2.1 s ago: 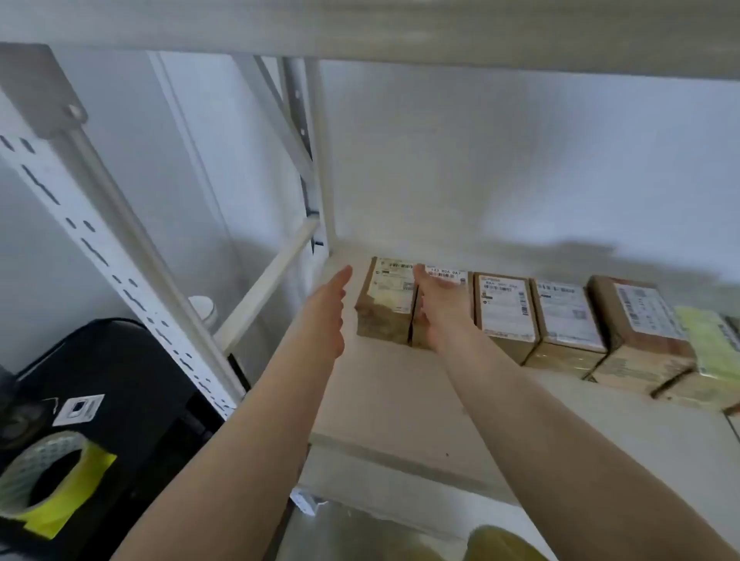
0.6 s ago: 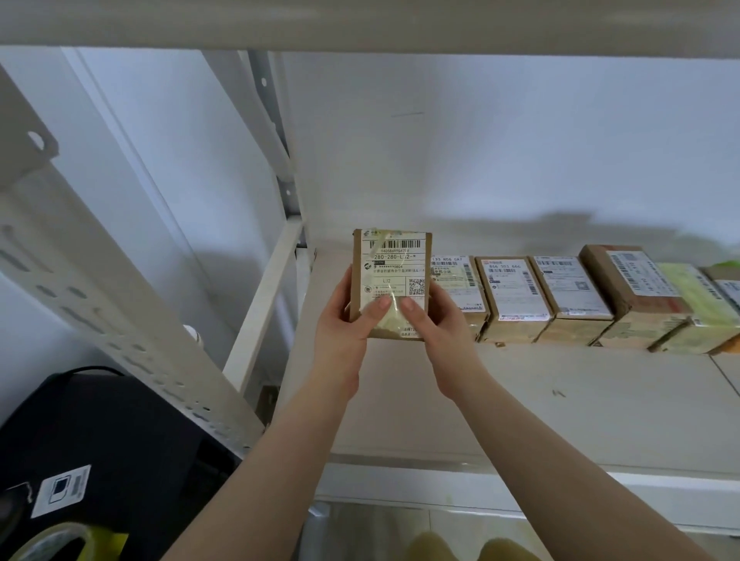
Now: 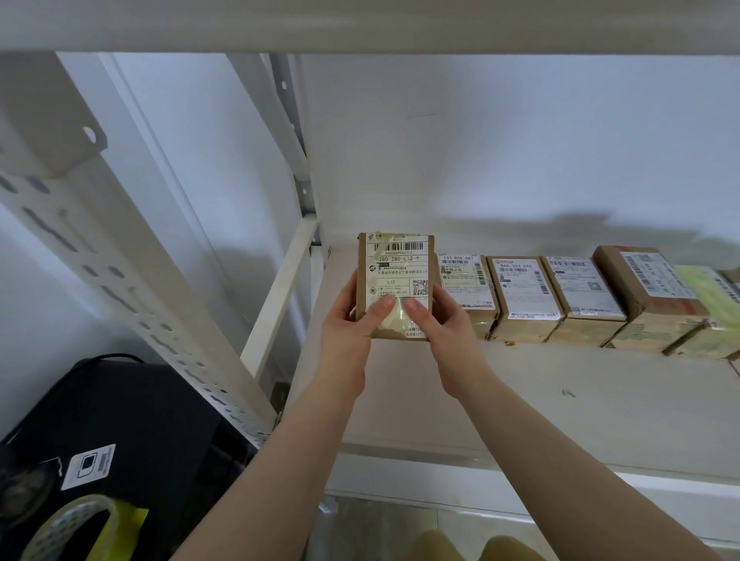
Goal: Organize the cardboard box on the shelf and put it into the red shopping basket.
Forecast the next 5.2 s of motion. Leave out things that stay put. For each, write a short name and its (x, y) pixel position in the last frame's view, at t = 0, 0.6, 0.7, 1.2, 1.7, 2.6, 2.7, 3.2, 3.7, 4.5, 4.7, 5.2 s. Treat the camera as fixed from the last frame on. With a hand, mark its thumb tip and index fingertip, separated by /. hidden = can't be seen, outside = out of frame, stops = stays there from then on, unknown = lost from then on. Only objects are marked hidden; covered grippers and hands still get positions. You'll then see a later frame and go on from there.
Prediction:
small cardboard box with yellowish taped label: (395, 286) (387, 278) (384, 280) (373, 286) stops
small cardboard box with yellow-white label 133: (466, 294) (466, 294) (466, 294) (466, 294) (466, 294) (466, 294) (466, 294) (466, 294) (461, 287) (462, 274) stops
left hand: (392, 302)/(374, 271) (384, 280)/(377, 269) (382, 281)/(375, 272) (367, 286)/(365, 285) (368, 289)/(365, 290) (370, 273)/(342, 283) (372, 267)/(341, 276) (448, 265)/(422, 256) (461, 279)/(420, 299) (458, 289)/(452, 272) (453, 291)/(442, 270) (450, 297)/(432, 269)
right hand: (403, 303)/(410, 277) (392, 275)/(388, 286) (392, 277)/(388, 287) (380, 279)/(380, 303) (381, 279)/(385, 301) (389, 273)/(396, 300) (393, 272)/(400, 301) (457, 279)/(451, 298) (468, 288)/(457, 310) (459, 286)/(449, 299) (458, 287)/(452, 295) (463, 293)/(458, 292)

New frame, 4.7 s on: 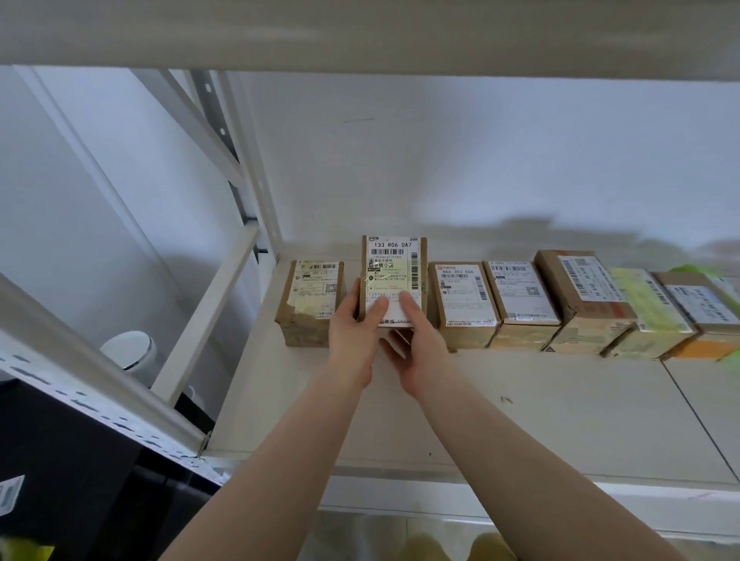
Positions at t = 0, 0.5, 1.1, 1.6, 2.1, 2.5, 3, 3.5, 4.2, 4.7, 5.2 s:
small cardboard box with yellow-white label 133: (393, 281) (392, 281) (386, 275) (374, 294) stops
left hand: (386, 300)/(377, 279) (383, 306)/(367, 278) (379, 287)/(363, 274) (319, 284)/(270, 281) (322, 296)/(299, 293) (328, 296)/(304, 294) (334, 290)/(287, 292) (345, 273)/(293, 258) (469, 293)/(434, 322) (467, 298)/(451, 312) (456, 303)/(434, 301)
right hand: (391, 296)/(391, 303) (396, 302)/(395, 301) (390, 286)/(401, 291) (385, 284)/(389, 309) (381, 279)/(387, 313) (387, 286)/(387, 309) (388, 283)/(402, 312) (394, 281)/(415, 306) (479, 307)/(468, 330) (472, 307)/(462, 328) (465, 294)/(457, 326)

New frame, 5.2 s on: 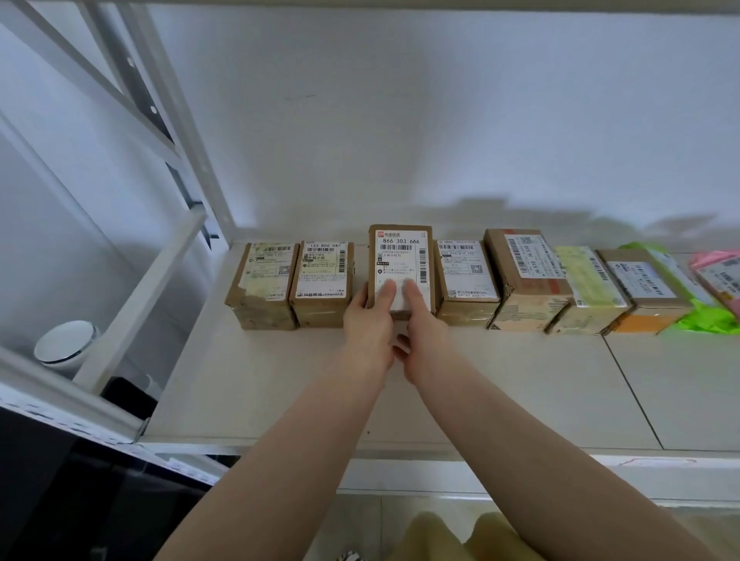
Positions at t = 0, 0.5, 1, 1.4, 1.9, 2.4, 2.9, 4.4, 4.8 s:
small cardboard box with white label 866 303 666: (401, 271) (401, 249) (400, 235) (399, 227) (408, 236) (654, 329) outside outside outside
left hand: (393, 283)/(377, 282) (390, 272)/(376, 257) (392, 268)/(372, 243) (385, 266)/(367, 236) (397, 262)/(383, 245) (641, 360)/(626, 320) outside outside outside
right hand: (400, 273)/(400, 306) (404, 273)/(407, 267) (405, 263)/(405, 246) (396, 257)/(398, 240) (408, 263)/(415, 243) (663, 366)/(663, 339) outside outside outside

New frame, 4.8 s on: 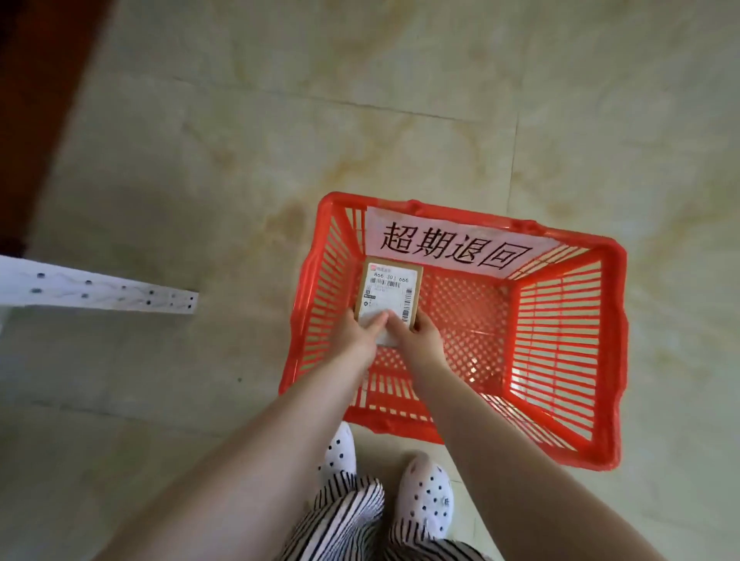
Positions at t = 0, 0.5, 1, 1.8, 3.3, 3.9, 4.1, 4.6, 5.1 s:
small cardboard box with white label 866 303 666: (388, 301) (377, 288) (377, 284) hidden hidden hidden hidden hidden hidden
left hand: (384, 308)/(367, 310) (369, 294)/(360, 310) (371, 291)/(363, 309) unknown
right hand: (387, 316)/(392, 307) (370, 296)/(384, 291) (370, 292)/(386, 289) unknown

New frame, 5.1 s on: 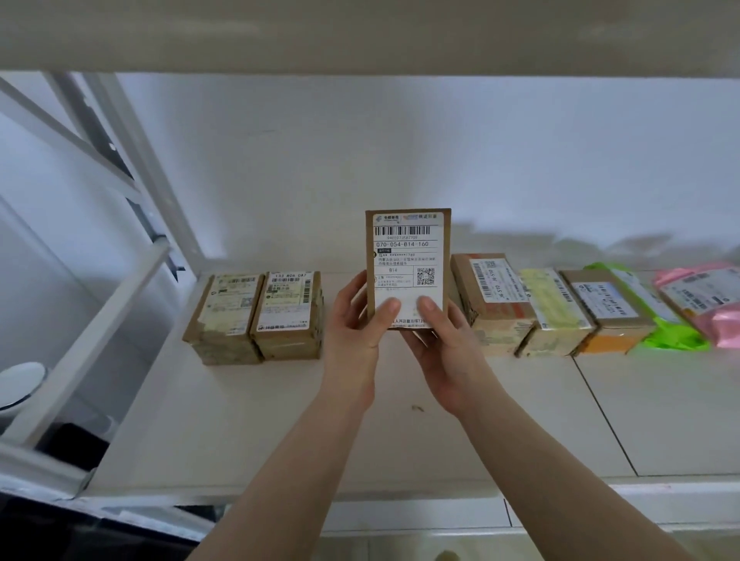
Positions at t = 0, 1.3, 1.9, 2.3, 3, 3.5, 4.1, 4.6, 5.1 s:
small cardboard box with white QR-code label: (408, 268) (367, 308) (346, 312) (346, 311) (351, 315) stops
larger cardboard box with red stripe, label J6-S10: (493, 300) (493, 300) (493, 300) (493, 300) (493, 300) (489, 298) (467, 292) (442, 279) (455, 296)
left hand: (401, 306)/(376, 274) (349, 324)/(346, 348) (305, 310)/(314, 338) (310, 314)/(311, 336) (377, 330)/(377, 365) (501, 275)/(462, 311) (479, 306)/(475, 309) (445, 299)/(440, 293) (444, 313)/(442, 276)
right hand: (415, 304)/(412, 290) (379, 314)/(379, 321) (358, 303)/(361, 323) (358, 303)/(369, 314) (395, 300)/(402, 335) (515, 306)/(503, 338) (494, 310)/(486, 326) (472, 302)/(459, 304) (454, 361)/(450, 322)

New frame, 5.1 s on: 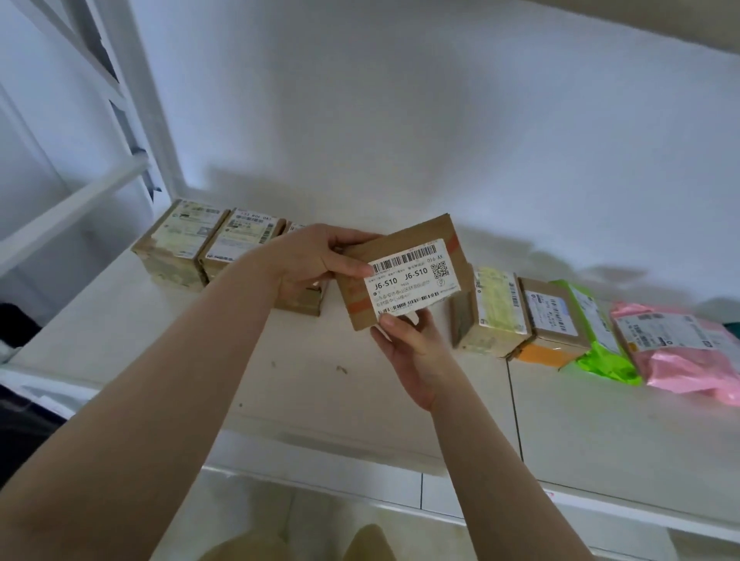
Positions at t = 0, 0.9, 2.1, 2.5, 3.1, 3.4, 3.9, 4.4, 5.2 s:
larger cardboard box with red stripe, label J6-S10: (404, 272) (411, 245) (388, 269) (400, 254) (410, 249) (411, 267) (374, 278) (362, 272) (358, 270)
left hand: (372, 276)/(387, 244) (382, 268)/(381, 242) (358, 268)/(358, 261) (356, 254)/(374, 220) (365, 239)/(380, 213) (377, 260)/(377, 250) (350, 274)/(330, 298) (343, 265)/(305, 307) (335, 265)/(309, 301)
right hand: (374, 326)/(391, 295) (403, 291)/(422, 252) (434, 265)/(419, 268) (448, 278)/(423, 264) (471, 283)/(439, 262) (454, 254)/(442, 253) (380, 258)/(378, 268) (367, 252)/(363, 262) (359, 254)/(359, 263)

